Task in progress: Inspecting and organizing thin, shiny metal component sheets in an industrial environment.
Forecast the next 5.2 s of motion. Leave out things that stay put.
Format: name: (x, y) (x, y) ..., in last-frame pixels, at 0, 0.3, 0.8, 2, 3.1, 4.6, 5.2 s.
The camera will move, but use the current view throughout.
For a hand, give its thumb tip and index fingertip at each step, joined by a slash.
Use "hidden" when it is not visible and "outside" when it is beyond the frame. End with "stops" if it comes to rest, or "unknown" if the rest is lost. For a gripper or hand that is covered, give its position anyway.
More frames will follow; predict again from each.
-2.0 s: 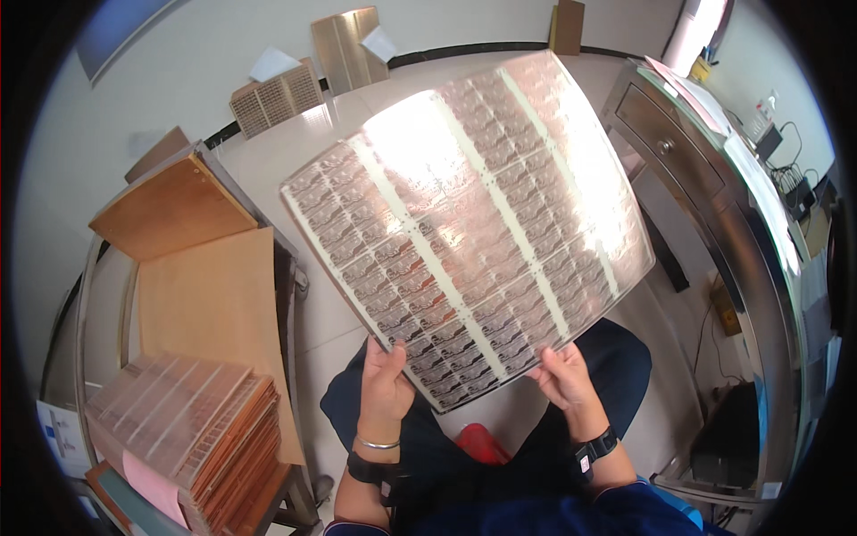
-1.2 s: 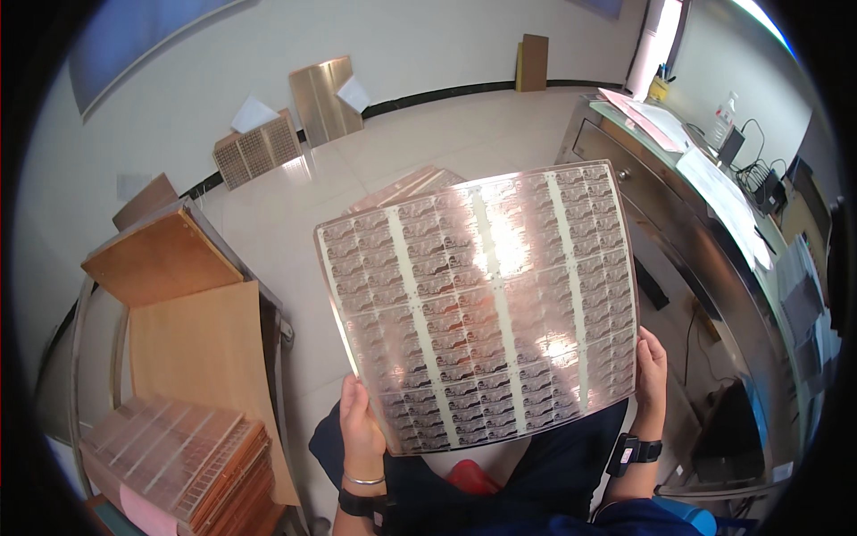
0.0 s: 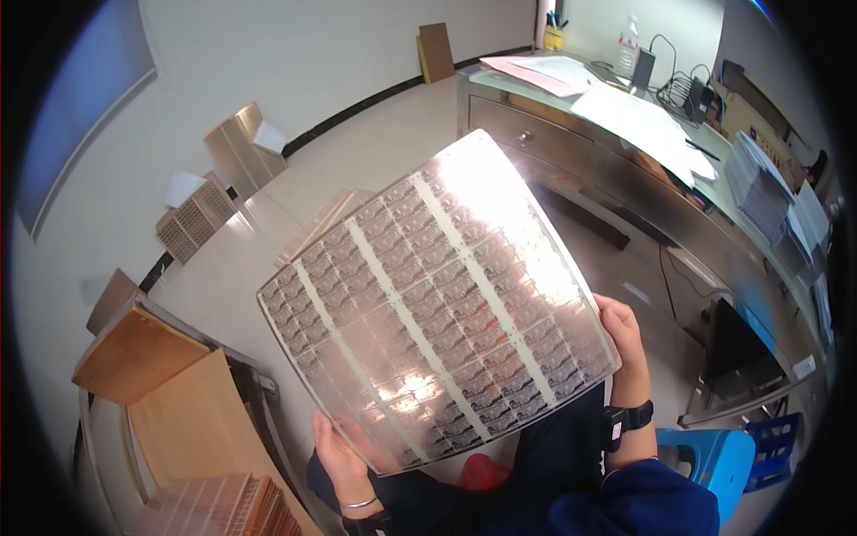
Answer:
shiny copper patterned sheet: (437, 308) (446, 313) (451, 324) (390, 357) (359, 324) (308, 393) (327, 372)
left hand: (323, 416)/(326, 402) (321, 418)/(327, 400) (319, 415)/(330, 401) (306, 423)/(332, 394) (282, 438)/(282, 423) (296, 494)/(282, 466) (290, 506)/(274, 484)
right hand: (607, 308)/(581, 295) (602, 299)/(576, 290) (599, 289)/(576, 281) (568, 298)/(565, 275) (581, 276)/(570, 257) (461, 439)/(437, 418) (445, 468)/(421, 449)

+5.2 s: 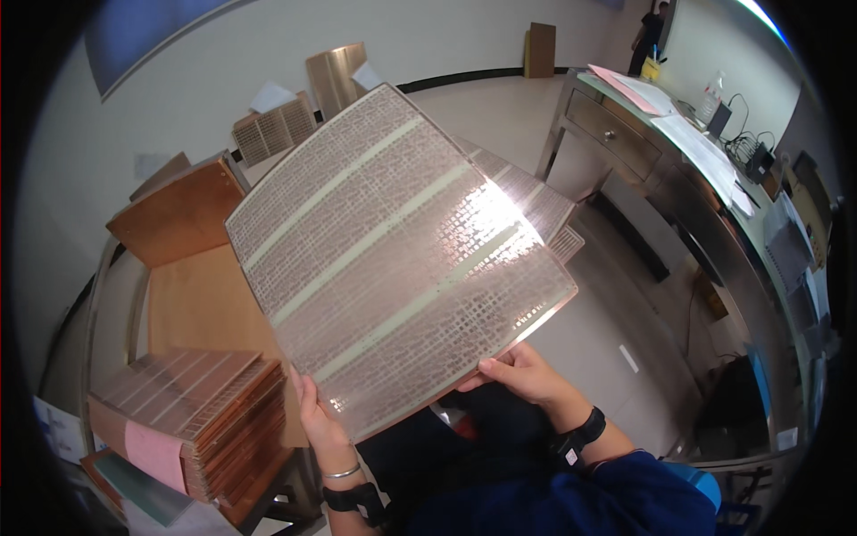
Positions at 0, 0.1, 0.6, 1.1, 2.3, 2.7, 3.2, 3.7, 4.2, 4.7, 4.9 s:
shiny copper patterned sheet: (395, 259) (385, 264) (331, 247) (271, 220) (174, 392) stops
shiny copper patterned sheet: (529, 198) (529, 198) (529, 198) (529, 198) (529, 198) (529, 198) (529, 198) (529, 198) (529, 198) (455, 172) (449, 165)
red stool: (462, 426) hidden hidden hidden (451, 439) (449, 425) (427, 406) (383, 365) hidden hidden hidden
left hand: (303, 377)/(296, 353) (299, 383)/(291, 358) (329, 387)/(305, 362) (308, 365)/(294, 359) (312, 386)/(318, 383) (316, 389)/(326, 387) (300, 307)/(306, 302) (304, 308)/(308, 301) (364, 286)/(374, 284) (401, 274)/(403, 277) (400, 246)/(399, 240)
right hand: (481, 361)/(461, 343) (476, 358)/(455, 341) (455, 342)/(437, 336) (349, 278)/(340, 274) (401, 427)/(395, 425) (426, 441)/(425, 442) (379, 384)/(381, 385) (406, 282)/(388, 276) (508, 232)/(508, 209) (556, 227)/(554, 211) (551, 233)/(550, 215)

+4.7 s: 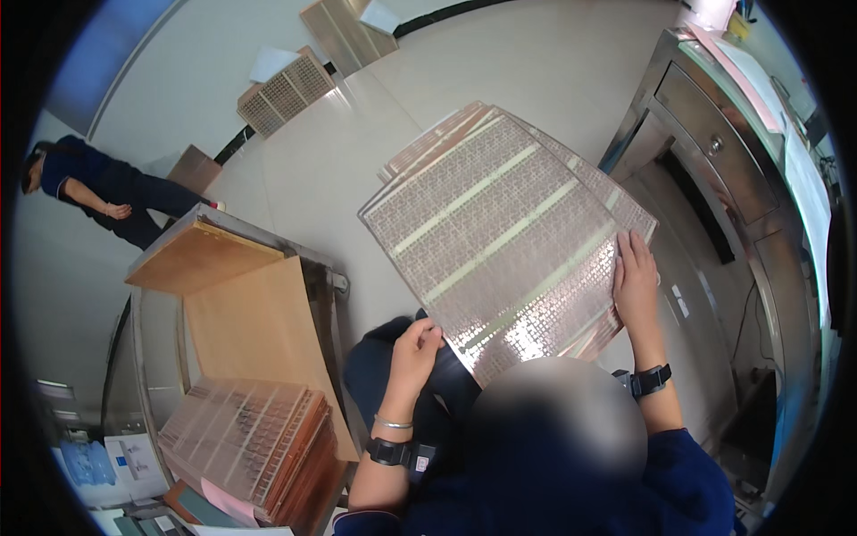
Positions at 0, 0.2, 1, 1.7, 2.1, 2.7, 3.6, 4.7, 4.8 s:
shiny copper patterned sheet: (495, 244) (488, 253) (478, 239) (445, 243) (439, 240) (390, 221) (379, 271) (404, 317) (397, 298)
left hand: (435, 330)/(440, 326) (429, 322)/(429, 302) (381, 322)/(375, 295) (329, 332)/(331, 308) (310, 340)/(319, 310) (320, 355)/(326, 331) (283, 370)/(284, 350) (280, 340)/(302, 318) (294, 349)/(314, 322)
right hand: (626, 260)/(626, 237) (618, 270)/(621, 245) (629, 261)/(615, 256) (602, 259)/(577, 257) (585, 284)/(567, 261) (590, 264)/(577, 238) (556, 303)/(542, 286) (551, 258)/(535, 252) (558, 255)/(544, 255)

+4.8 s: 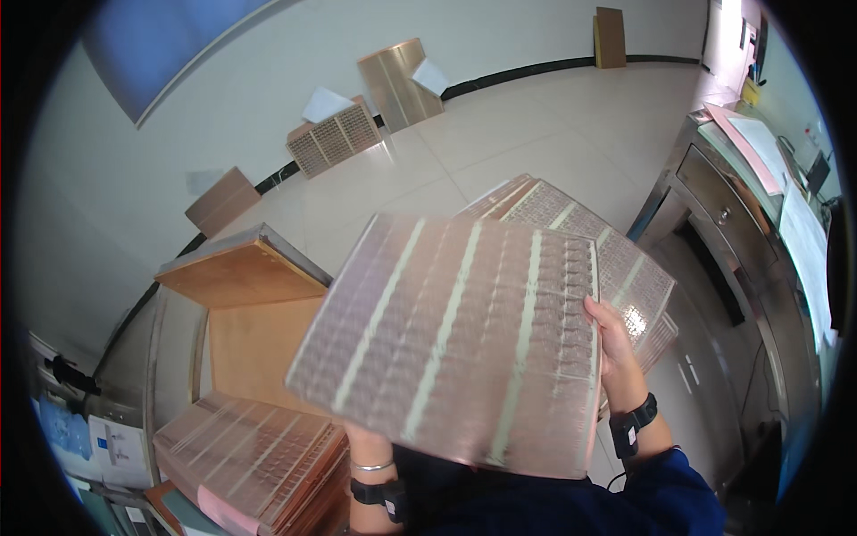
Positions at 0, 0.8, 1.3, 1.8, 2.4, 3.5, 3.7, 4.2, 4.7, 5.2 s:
shiny copper patterned sheet: (449, 338) (447, 273) (445, 271) (455, 265) (479, 278) (448, 282) (443, 282) (443, 287) (438, 286) (436, 295)
left hand: (341, 374)/(364, 352) (376, 372)/(377, 346) (365, 374)/(358, 350) (357, 379)/(347, 357) (327, 379)/(349, 350) (362, 371)/(369, 351) (353, 373)/(360, 353) (346, 377)/(363, 359) (340, 379)/(357, 361) (332, 393)/(342, 391)
right hand: (593, 303)/(582, 303) (619, 294)/(607, 271) (622, 296)/(607, 273) (620, 308)/(604, 280) (600, 319)/(584, 308) (623, 290)/(611, 280) (620, 293)/(610, 282) (623, 294)/(608, 285) (617, 298)/(605, 291) (614, 301)/(605, 310)

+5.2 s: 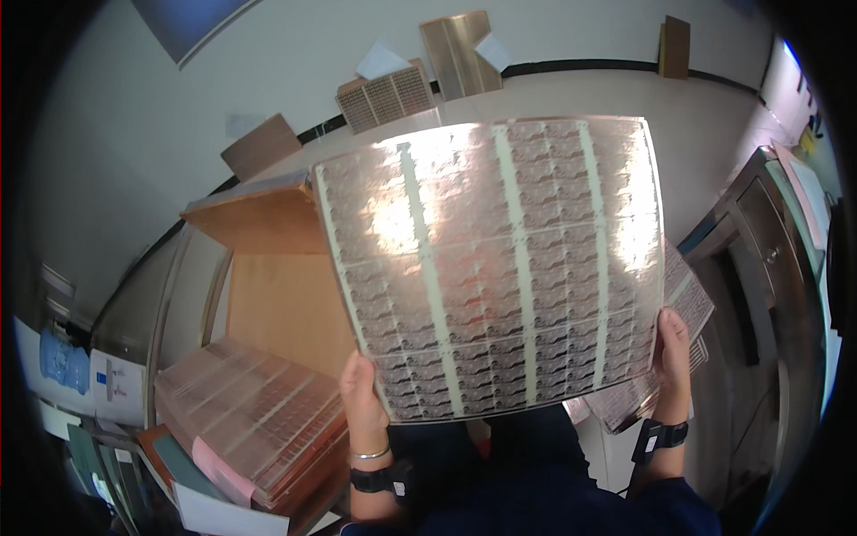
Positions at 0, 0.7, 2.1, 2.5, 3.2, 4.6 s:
shiny copper patterned sheet: (495, 268) (506, 261) (523, 278) (519, 258) (523, 353) (508, 268)
left hand: (363, 356)/(375, 356) (351, 351)/(366, 363) (354, 353)/(355, 343) (339, 359)/(348, 347) (357, 305)/(372, 293) (384, 346)/(387, 325)
right hand: (664, 312)/(653, 319) (653, 330)/(644, 334) (648, 316)/(630, 318) (654, 315)/(644, 304) (658, 296)/(649, 272) (635, 314)/(619, 303)

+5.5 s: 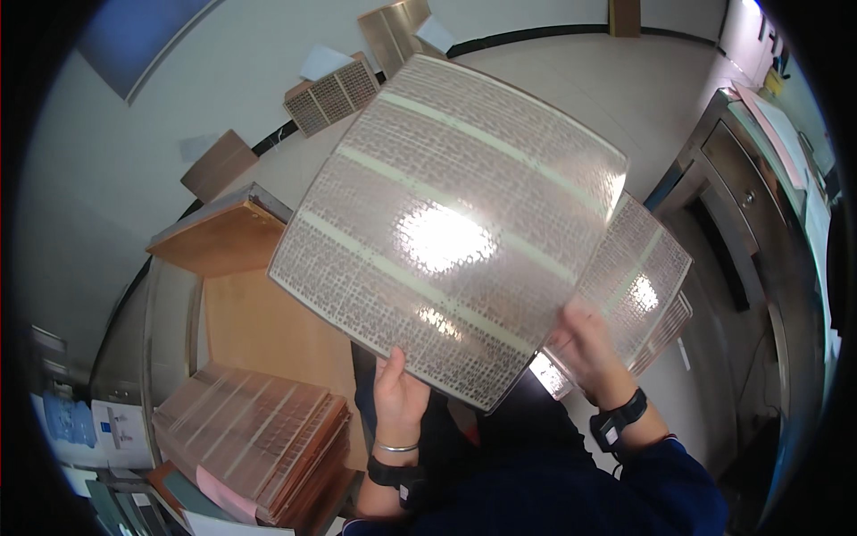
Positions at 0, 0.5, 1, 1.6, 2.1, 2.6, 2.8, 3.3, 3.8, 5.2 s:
shiny copper patterned sheet: (453, 228) (469, 269) (487, 279) (468, 273) (456, 272) (482, 341) (468, 319) (439, 250) (438, 239) (470, 275)
left hand: (390, 348)/(397, 320) (330, 354)/(333, 329) (327, 355)/(336, 331) (316, 359)/(323, 349) (308, 365)/(314, 350) (303, 360)/(298, 337) (291, 353)/(309, 331) (336, 363)/(357, 329) (357, 365)/(347, 334) (323, 362)/(338, 333)
right hand: (575, 307)/(561, 301) (645, 267)/(629, 252) (622, 267)/(602, 259) (615, 295)/(604, 288) (615, 304)/(605, 287) (615, 262)/(612, 254) (618, 262)/(605, 250) (588, 271)/(574, 269) (652, 256)/(615, 240) (638, 269)/(619, 252)

